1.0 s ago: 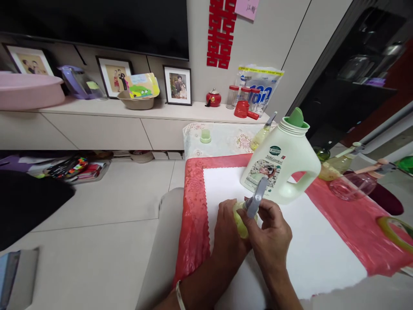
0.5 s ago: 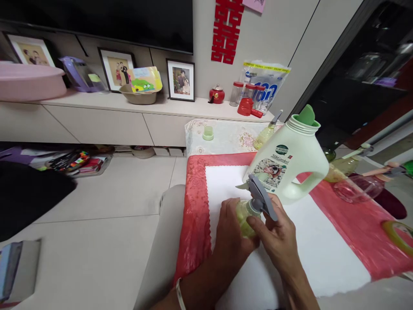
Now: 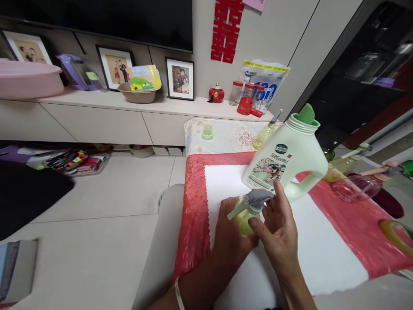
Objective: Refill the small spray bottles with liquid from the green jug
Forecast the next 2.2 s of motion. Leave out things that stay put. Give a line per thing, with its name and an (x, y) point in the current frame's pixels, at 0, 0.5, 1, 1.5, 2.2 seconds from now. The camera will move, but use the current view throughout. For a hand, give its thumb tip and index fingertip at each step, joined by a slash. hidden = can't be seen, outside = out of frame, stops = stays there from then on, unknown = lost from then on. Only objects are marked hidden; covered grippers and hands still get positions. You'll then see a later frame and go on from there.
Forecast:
small yellow-green spray bottle: (246, 221) (246, 218) (247, 218) (242, 214) (235, 210)
grey and green trigger spray head: (254, 201) (267, 207) (308, 211) (280, 213) (258, 214)
left hand: (258, 223)/(254, 211) (257, 224)/(242, 203) (254, 232)/(240, 201) (249, 225)/(234, 197) (243, 217)/(227, 193)
right hand: (252, 214)/(276, 181) (249, 216)/(277, 179) (275, 209)/(297, 180) unknown

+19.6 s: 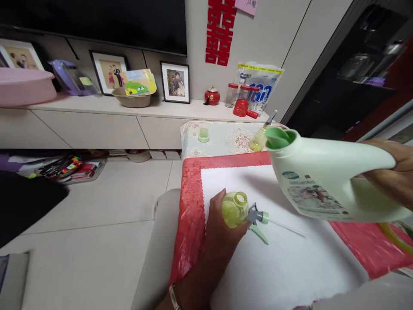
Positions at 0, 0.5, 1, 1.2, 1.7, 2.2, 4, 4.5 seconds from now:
grey and green trigger spray head: (256, 217) (256, 217) (256, 217) (256, 217) (269, 211) (382, 164) (252, 192) (255, 191)
large pale green detergent jug: (332, 179) (282, 155) (279, 157) stops
left hand: (244, 219)/(224, 191) (241, 219)/(223, 192) (242, 219)/(223, 191) (243, 219)/(223, 191) (243, 219)/(224, 192) (249, 226)/(233, 195) (251, 224)/(239, 198) (251, 225)/(235, 195)
right hand: (363, 169)/(351, 158) (300, 161)/(300, 158) (300, 179)/(309, 167) (282, 210)/(279, 203) (275, 217)/(271, 207) (341, 189)/(369, 181) (250, 206)/(251, 192) (248, 208)/(251, 189)

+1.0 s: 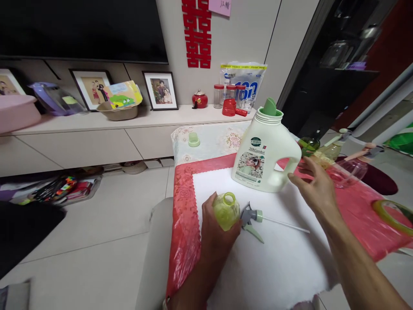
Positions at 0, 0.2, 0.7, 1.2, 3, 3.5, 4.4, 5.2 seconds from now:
small yellow-green spray bottle: (226, 211) (227, 211) (228, 210) (235, 214) stops
grey and green trigger spray head: (249, 216) (249, 216) (260, 210) (348, 154) (238, 194) (240, 192) (242, 192) (244, 192)
left hand: (236, 220)/(215, 195) (237, 220)/(215, 194) (237, 220)/(215, 195) (243, 227)/(225, 197) (245, 225)/(231, 200) (245, 226)/(226, 197) stops
right hand: (289, 173)/(298, 159) (274, 206)/(272, 199) (268, 215)/(264, 205) (320, 181)/(342, 171) (239, 207)/(238, 193) (237, 209)/(238, 190) (246, 202)/(237, 192) (242, 205)/(236, 194)

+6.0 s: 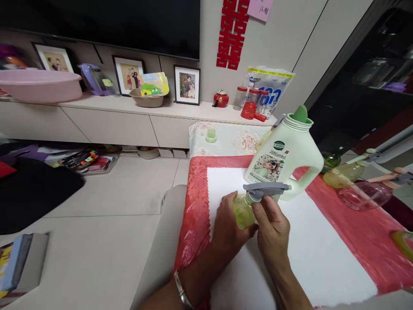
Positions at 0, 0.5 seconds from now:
left hand: (256, 225)/(237, 195) (245, 228)/(237, 193)

